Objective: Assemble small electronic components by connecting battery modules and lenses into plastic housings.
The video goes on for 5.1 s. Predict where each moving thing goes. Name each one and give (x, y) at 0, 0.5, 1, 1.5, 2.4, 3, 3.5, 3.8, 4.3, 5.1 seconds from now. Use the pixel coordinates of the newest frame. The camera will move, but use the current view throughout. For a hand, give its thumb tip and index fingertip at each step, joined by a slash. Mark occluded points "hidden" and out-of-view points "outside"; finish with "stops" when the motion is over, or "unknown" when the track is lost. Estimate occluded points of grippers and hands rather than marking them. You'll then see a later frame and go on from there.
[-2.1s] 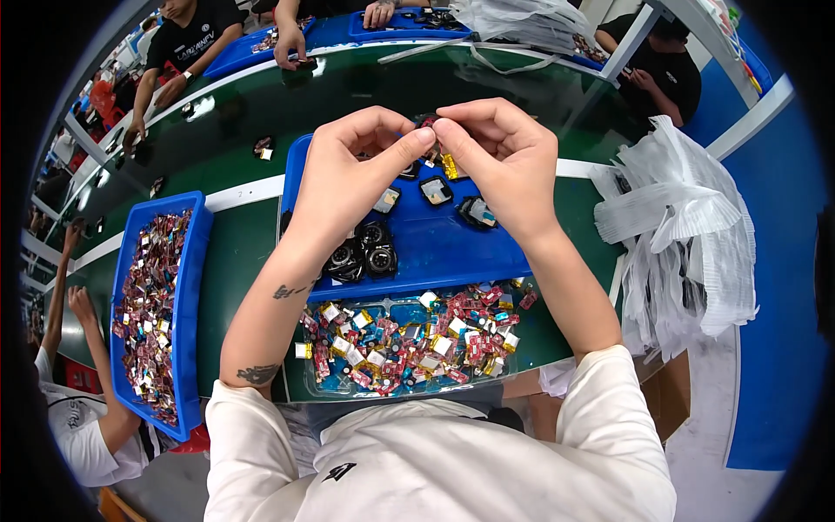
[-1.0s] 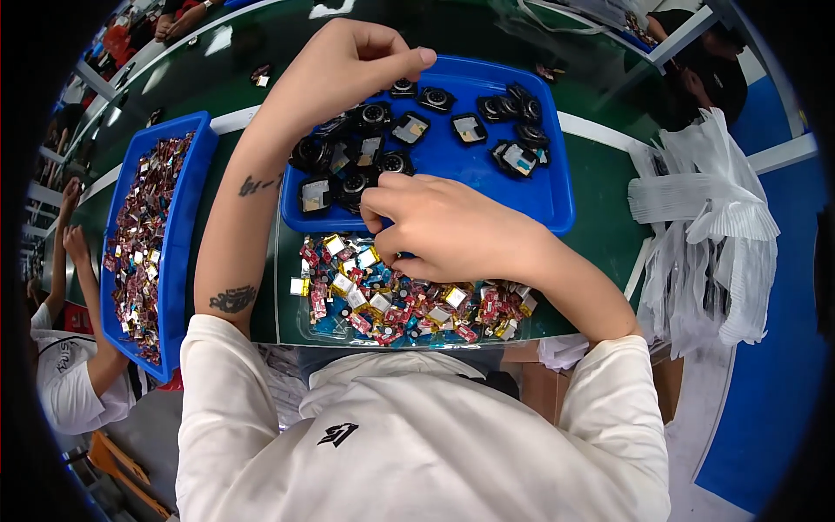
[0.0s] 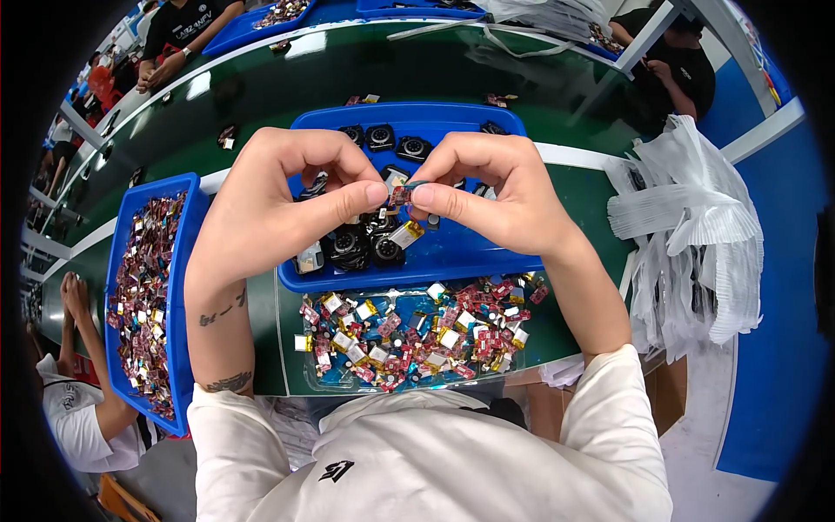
red circuit board with battery: (404, 209) (425, 281) hidden hidden hidden hidden hidden hidden hidden hidden
red circuit board with battery: hidden hidden hidden (419, 307) (437, 166) (389, 179) (384, 188) (360, 169) (350, 164) (360, 172)
black plastic housing: (388, 249) (388, 249) (388, 249) (388, 249) (388, 249) (388, 249) (388, 249) (388, 249) (405, 225) (412, 175)
left hand: (380, 200)/(365, 197) (410, 227)/(390, 205) (407, 202)/(375, 204) (405, 206)/(374, 206) (405, 228)/(401, 192) (405, 182)/(405, 170) (419, 190)/(420, 190) (403, 170)/(405, 166) (392, 171)/(382, 175) (396, 165)/(388, 174)
right hand: (418, 201)/(415, 196) (424, 155)/(411, 179) (453, 272)/(426, 248) (432, 317)/(425, 302) (460, 154)/(457, 153) (447, 160)/(441, 150) (444, 179)/(440, 187) (446, 175)/(474, 190) (389, 250)/(405, 230) (403, 179)/(391, 150)

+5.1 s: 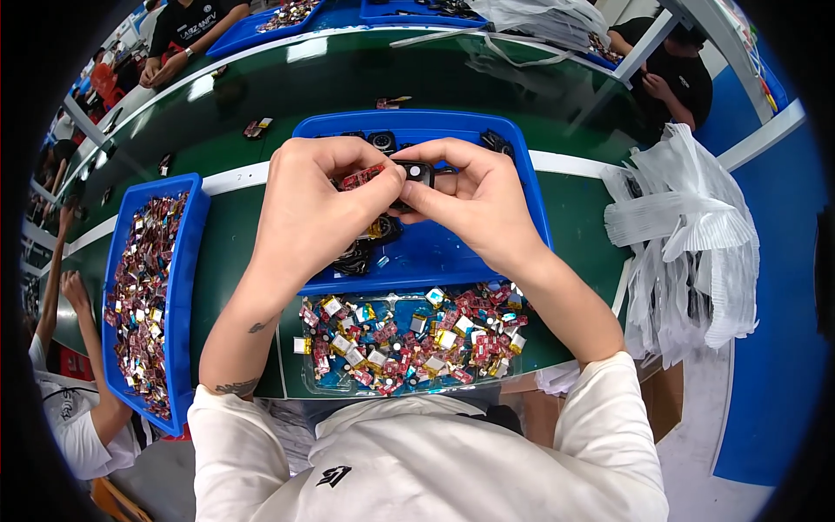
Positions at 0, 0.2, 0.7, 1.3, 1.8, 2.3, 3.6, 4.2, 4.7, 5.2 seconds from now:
red circuit board with battery: (363, 176) (359, 175) (388, 193) (407, 165) (411, 159) (430, 164) (485, 105) hidden hidden (434, 116)
black plastic housing: (414, 180) (409, 180) (418, 174) (425, 164) (431, 153) (466, 153) (492, 98) hidden hidden hidden
left hand: (397, 170)/(389, 179) (388, 169)/(384, 174) (400, 167)/(396, 167) (402, 170)/(389, 172) (402, 175)/(389, 177) (419, 176)/(413, 184) (333, 90)/(337, 119) (370, 113)/(361, 121) (408, 154)/(382, 176) (411, 193)/(384, 201)
right hand: (404, 184)/(392, 156) (403, 183)/(392, 156) (423, 163)/(410, 146) (435, 150)/(418, 134) (442, 139)/(428, 124) (448, 149)/(453, 131) (482, 94)/(483, 90) (423, 150)/(430, 163) (366, 338)/(349, 326) (421, 233)/(410, 224)

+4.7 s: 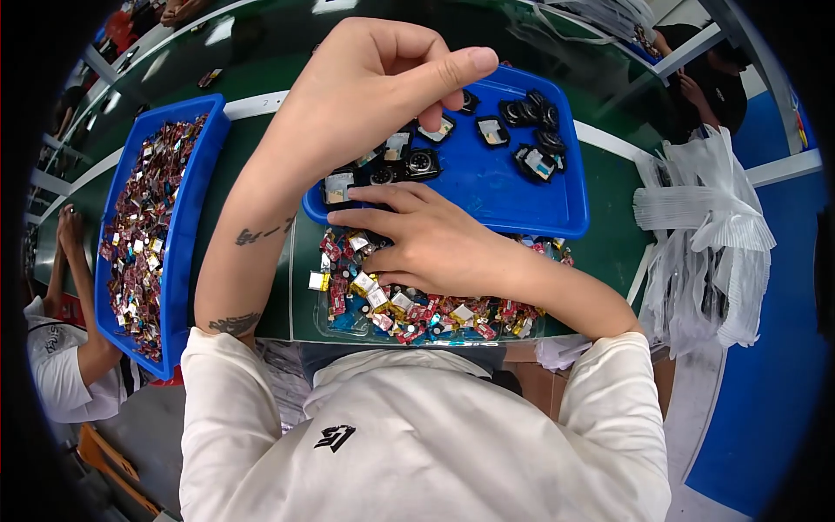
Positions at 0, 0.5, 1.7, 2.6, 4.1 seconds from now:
red circuit board with battery: hidden (467, 175) (482, 90) (450, 93) (342, 7)
left hand: (483, 81)/(448, 100) (479, 121)/(445, 126) (460, 100)/(479, 79) (486, 103)/(482, 91) (393, 5)/(389, 8)
right hand: (390, 278)/(374, 263) (482, 165)/(473, 153) (488, 133)/(515, 103) (527, 96)/(520, 87) (342, 133)/(350, 94)

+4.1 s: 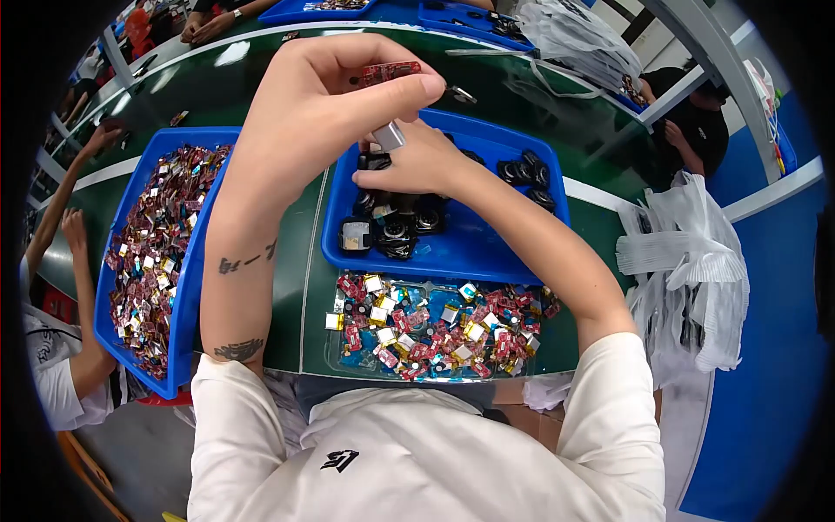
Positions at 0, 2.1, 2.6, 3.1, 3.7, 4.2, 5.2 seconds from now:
red circuit board with battery: (389, 81) (432, 128) (431, 132) (432, 131) (439, 138) (485, 128) (500, 104)
black plastic housing: hidden (484, 144) (481, 146) (479, 148) (482, 151) (503, 139) (506, 94)
left hand: (433, 88)/(425, 86) (465, 133)/(459, 130) (465, 136)/(459, 133) (468, 134)/(464, 136) (474, 140)/(463, 137) (472, 136)/(464, 129) (427, 59)/(417, 67)
right hand: (357, 183)/(365, 147) (485, 150)/(479, 111) (477, 154)/(473, 117) (480, 155)/(475, 118) (490, 146)/(478, 122) (517, 128)/(508, 111) (507, 89)/(505, 79)

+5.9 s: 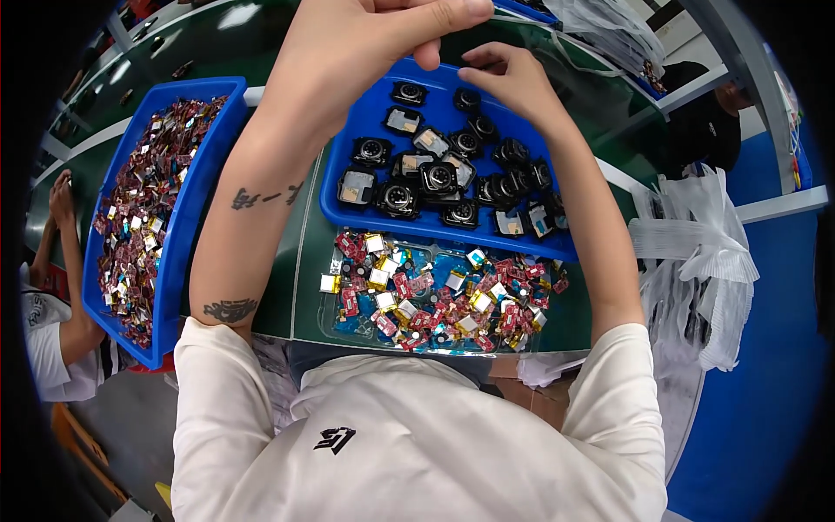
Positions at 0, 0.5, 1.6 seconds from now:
left hand: (485, 1)/(463, 40) (476, 18)/(447, 50) (504, 112)/(487, 94)
right hand: (462, 74)/(468, 60) (364, 251)/(372, 237) (526, 138)/(518, 132)

